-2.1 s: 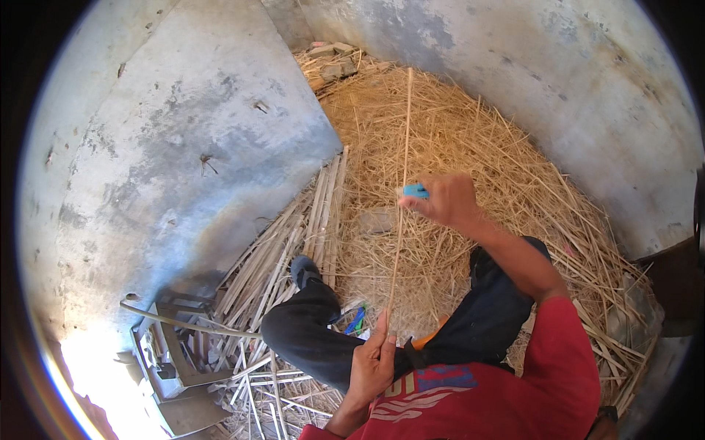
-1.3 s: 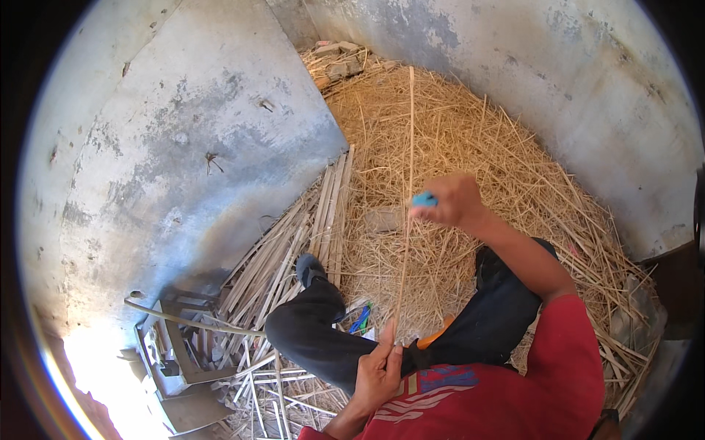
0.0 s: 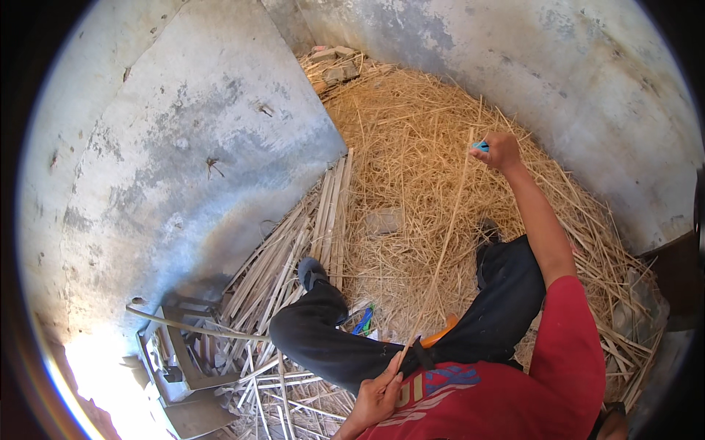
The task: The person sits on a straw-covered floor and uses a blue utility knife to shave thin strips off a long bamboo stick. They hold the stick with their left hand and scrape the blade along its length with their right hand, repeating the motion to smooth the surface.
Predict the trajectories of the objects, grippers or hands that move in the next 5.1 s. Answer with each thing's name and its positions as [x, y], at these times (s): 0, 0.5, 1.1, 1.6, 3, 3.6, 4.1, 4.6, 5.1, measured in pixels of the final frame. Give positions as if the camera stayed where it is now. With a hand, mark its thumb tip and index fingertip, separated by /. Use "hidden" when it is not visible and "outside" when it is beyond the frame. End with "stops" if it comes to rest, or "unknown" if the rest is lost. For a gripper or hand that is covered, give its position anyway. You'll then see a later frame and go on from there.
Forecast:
blue utility knife: [481, 146] [459, 151] [481, 136] [498, 153] [414, 209] [411, 253] [424, 197] [482, 141] [522, 136]
thin bamboo stick: [447, 244] [436, 241] [442, 238] [458, 242] [397, 235] [399, 238] [406, 245] [444, 254] [380, 264]
left hand: [401, 377]/[396, 353] [415, 338]/[413, 327] [415, 331]/[424, 329] [415, 335]/[426, 337] [395, 299]/[402, 290] [395, 306]/[402, 299] [401, 321]/[407, 311] [405, 361]/[414, 354] [369, 368]/[381, 364]
right hand: [469, 152]/[493, 151] [459, 130]/[466, 161] [467, 130]/[470, 129] [492, 129]/[494, 143] [402, 230]/[429, 217] [400, 266]/[423, 243] [413, 208]/[439, 200] [470, 152]/[492, 148] [506, 132]/[513, 132]

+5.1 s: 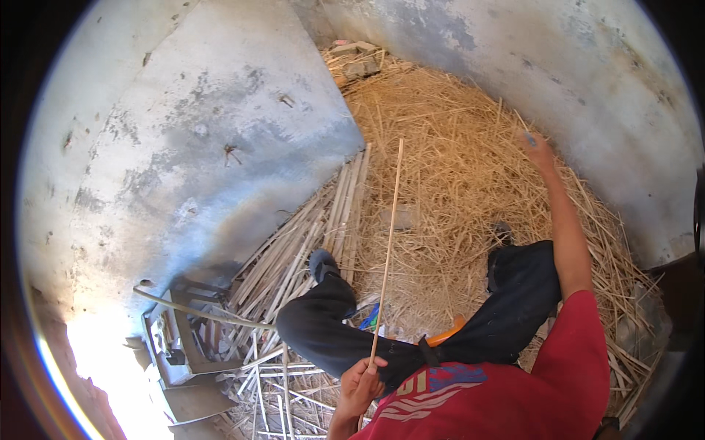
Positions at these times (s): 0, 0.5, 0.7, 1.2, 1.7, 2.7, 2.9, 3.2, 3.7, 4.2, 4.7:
blue utility knife: [531, 140] [469, 148] [481, 147] [494, 141] [419, 249] [427, 219] [437, 197] [432, 216] [489, 135] [444, 189] [438, 205]
thin bamboo stick: [388, 262] [430, 247] [438, 251] [412, 251] [405, 225] [409, 222] [419, 229] [418, 229] [448, 234] [421, 227] [422, 231]
left hand: [373, 365]/[385, 361] [398, 351]/[409, 348] [404, 355]/[415, 350] [389, 338]/[410, 335] [393, 289]/[413, 280] [404, 305]/[408, 285] [408, 313]/[413, 296] [408, 321]/[417, 308] [411, 357]/[424, 344] [403, 338]/[413, 323] [409, 345]/[412, 328]
right hand: [515, 135]/[521, 135] [451, 145]/[451, 140] [468, 129]/[469, 143] [481, 144]/[491, 149] [408, 262]/[429, 238] [411, 242]/[442, 225] [419, 222]/[450, 211] [422, 228]/[449, 212] [472, 139]/[486, 150] [428, 211]/[458, 201] [425, 222]/[451, 208]

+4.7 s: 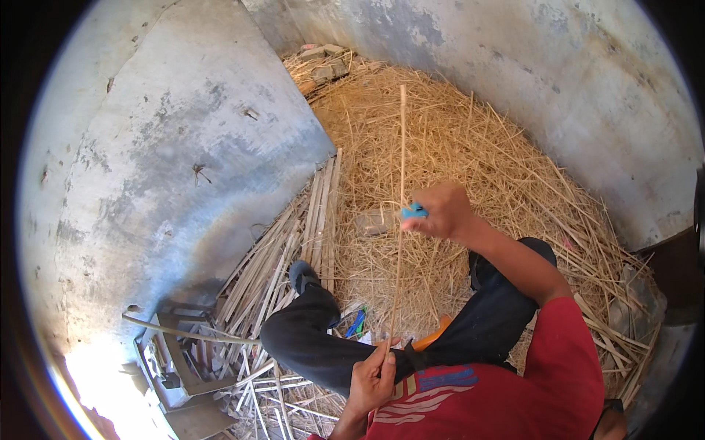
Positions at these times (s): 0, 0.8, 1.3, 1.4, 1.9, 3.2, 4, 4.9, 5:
blue utility knife: [415, 211] [455, 148] [452, 149] [454, 157] [415, 209] [400, 237] [418, 189] [408, 250] [402, 272]
thin bamboo stick: [400, 238] [417, 262] [408, 258] [402, 257] [366, 257] [385, 236] [401, 245] [374, 229] [385, 229]
left hand: [392, 356]/[395, 338] [386, 377]/[394, 364] [381, 371]/[391, 357] [380, 369]/[390, 356] [359, 333]/[380, 325] [384, 321]/[395, 322] [393, 344]/[401, 351] [367, 299]/[384, 313] [371, 300]/[388, 315]
right hand: [402, 230]/[429, 213] [439, 157]/[465, 154] [434, 147]/[449, 167] [433, 156]/[447, 170] [401, 228]/[415, 213] [386, 251]/[414, 228] [406, 204]/[432, 193] [391, 276]/[419, 249] [388, 286]/[417, 255]

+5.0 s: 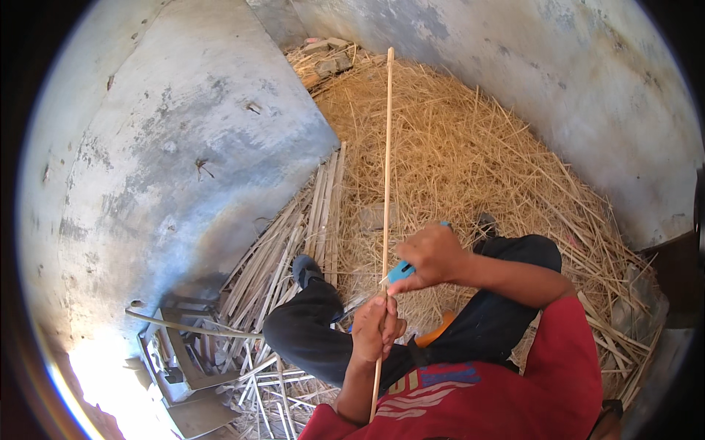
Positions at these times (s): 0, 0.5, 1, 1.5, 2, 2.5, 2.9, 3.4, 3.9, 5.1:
blue utility knife: [404, 268] [409, 261] [422, 208] [443, 152] [477, 123] [494, 148] [451, 238] [604, 153] [550, 225] hidden
thin bamboo stick: [387, 225] [390, 220] [401, 225] [422, 225] [442, 242] [385, 258] [432, 254] [487, 113] hidden hidden
left hand: [373, 297]/[390, 312] [385, 307]/[397, 323] [394, 329]/[402, 344] [403, 347]/[407, 360] [403, 372]/[403, 382] [375, 358]/[375, 364] [396, 349]/[395, 350] [281, 331]/[289, 333] [260, 324]/[269, 329] [301, 308]/[293, 299]
right hand: [390, 283]/[419, 251] [394, 290]/[420, 246] [407, 242]/[437, 210] [427, 180]/[450, 172] [470, 121]/[487, 130] [490, 145]/[490, 167] [437, 220]/[439, 238] [602, 133]/[597, 139] [547, 229]/[540, 234] [552, 272]/[552, 281]

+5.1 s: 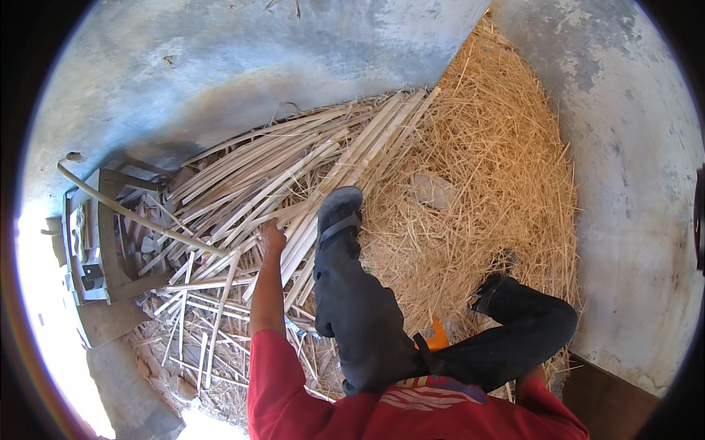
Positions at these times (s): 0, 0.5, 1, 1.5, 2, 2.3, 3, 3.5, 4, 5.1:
blue utility knife: hidden hidden hidden hidden hidden [593, 309] [595, 281] [627, 280] [629, 260] [550, 265]
wider flat bamboo strip: [308, 205] [301, 206] [289, 238] [139, 312] hidden hidden [617, 248] [619, 278] [604, 263] [539, 275]
left hand: [279, 234]/[275, 218] [270, 227]/[266, 220] [261, 263]/[262, 251] [145, 318]/[130, 307] unknown
right hand: [531, 336]/[525, 341] [528, 339]/[522, 344] [523, 334]/[517, 338] [522, 329]/[517, 333] [535, 316]/[531, 319] [585, 302]/[584, 299] [587, 275]/[578, 273] [634, 263]/[621, 265] [640, 240]/[624, 238] [544, 279]/[549, 265]

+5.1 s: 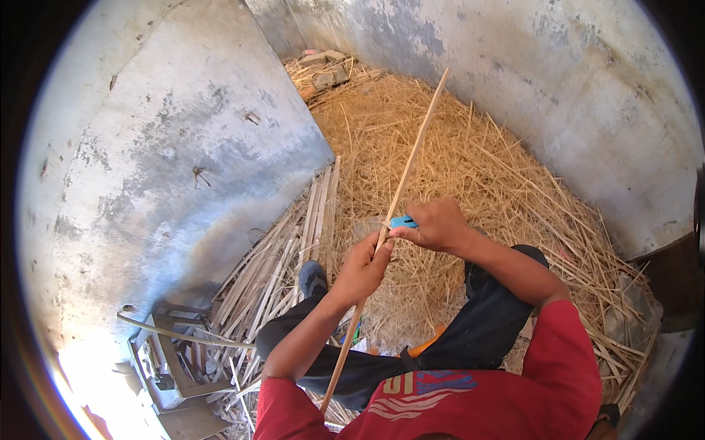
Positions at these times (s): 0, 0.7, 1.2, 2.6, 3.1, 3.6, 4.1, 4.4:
blue utility knife: [404, 222] [401, 222] [398, 256] [404, 227] [427, 193] [416, 225] [401, 265] [398, 242]
wider flat bamboo strip: [382, 236] [379, 250] [384, 263] [386, 274] [399, 281] [465, 275] [377, 265] [383, 266]
left hand: [391, 244]/[397, 242] [384, 272]/[384, 254] [387, 299]/[394, 285] [391, 322]/[395, 306] [393, 347]/[398, 331] [403, 384]/[410, 367] [374, 313]/[386, 303] [379, 319]/[385, 303]
right hand: [393, 236]/[418, 222] [388, 241]/[418, 224] [388, 271]/[413, 250] [399, 232]/[426, 220] [409, 208]/[433, 209] [493, 130]/[504, 155] [392, 280]/[421, 257] [386, 262]/[414, 246]

